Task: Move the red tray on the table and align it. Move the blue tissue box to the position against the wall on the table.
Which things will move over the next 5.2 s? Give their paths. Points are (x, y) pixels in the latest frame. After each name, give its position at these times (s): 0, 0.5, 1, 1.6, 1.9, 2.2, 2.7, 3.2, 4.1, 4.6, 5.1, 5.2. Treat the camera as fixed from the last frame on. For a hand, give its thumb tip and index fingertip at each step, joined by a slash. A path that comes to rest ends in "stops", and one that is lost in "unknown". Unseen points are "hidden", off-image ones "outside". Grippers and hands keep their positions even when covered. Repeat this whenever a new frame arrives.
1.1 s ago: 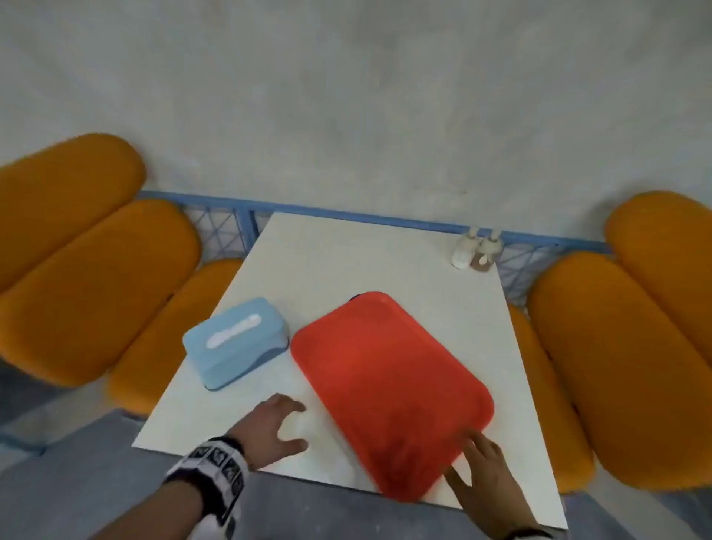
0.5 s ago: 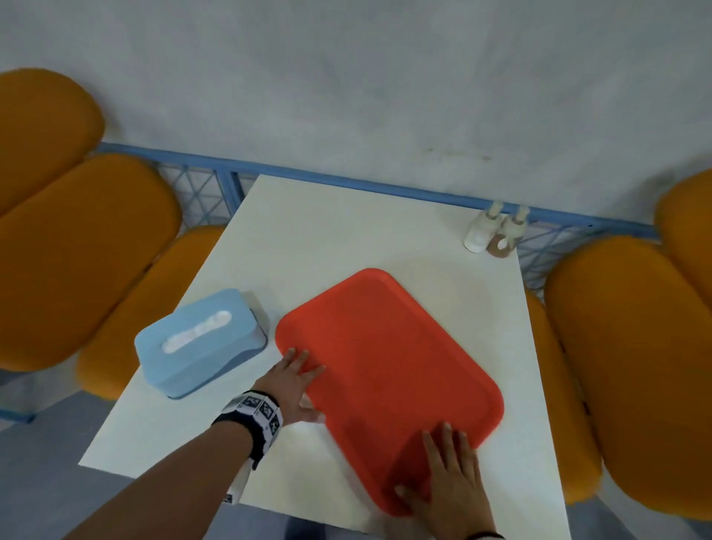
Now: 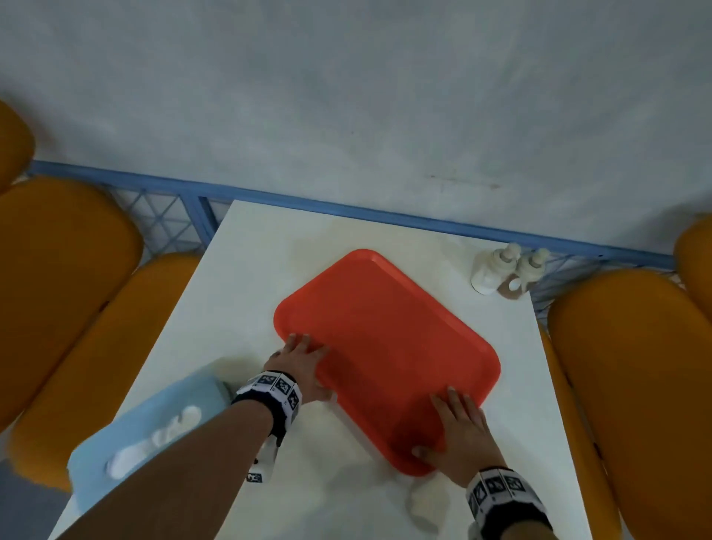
red tray: (387, 356) (379, 305) (374, 295) (379, 277) (383, 270) (382, 275) (385, 271) stops
blue tissue box: (150, 445) (150, 445) (150, 445) (150, 445) (150, 445) (150, 445) (150, 445) (150, 445) (166, 440) (193, 335) (237, 255) (240, 251)
left hand: (334, 395)/(327, 344) (316, 332)/(310, 285) (328, 347)/(315, 310) (331, 323)/(322, 298) (336, 311)/(331, 298) (331, 318)/(323, 315) (332, 311)/(323, 310) (302, 304)/(299, 296) (123, 532)/(96, 421) (158, 389)/(128, 305) (210, 285)/(192, 230) (213, 281)/(199, 228)
right hand: (414, 447)/(435, 392) (388, 382)/(412, 359) (428, 366)/(435, 327) (436, 332)/(438, 313) (444, 323)/(442, 307) (438, 331)/(441, 314) (441, 323)/(441, 307) (426, 332)/(428, 318) (149, 500)/(209, 412) (180, 370)/(231, 316) (241, 267)/(264, 237) (247, 263)/(266, 234)

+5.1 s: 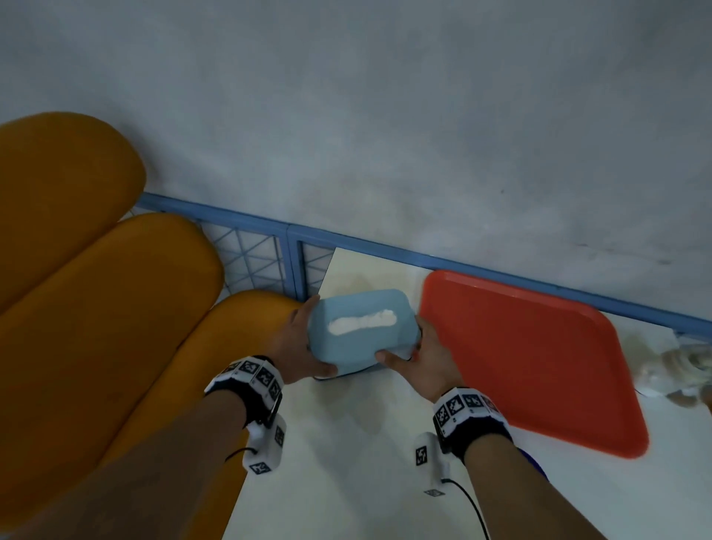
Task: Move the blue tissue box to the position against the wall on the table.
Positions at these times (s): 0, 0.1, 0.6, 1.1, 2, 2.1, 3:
blue tissue box: (363, 331) (364, 325) (369, 311) (371, 291) (379, 266) stops
left hand: (339, 372)/(316, 298) (338, 364)/(321, 295) (333, 323)/(343, 294) (343, 298)/(331, 266) (351, 280)/(337, 261) (351, 280)/(336, 264) (355, 276)/(342, 245)
right hand: (380, 355)/(405, 318) (384, 349)/(405, 313) (378, 352)/(403, 316) (396, 318)/(415, 290) (406, 287)/(422, 264) stops

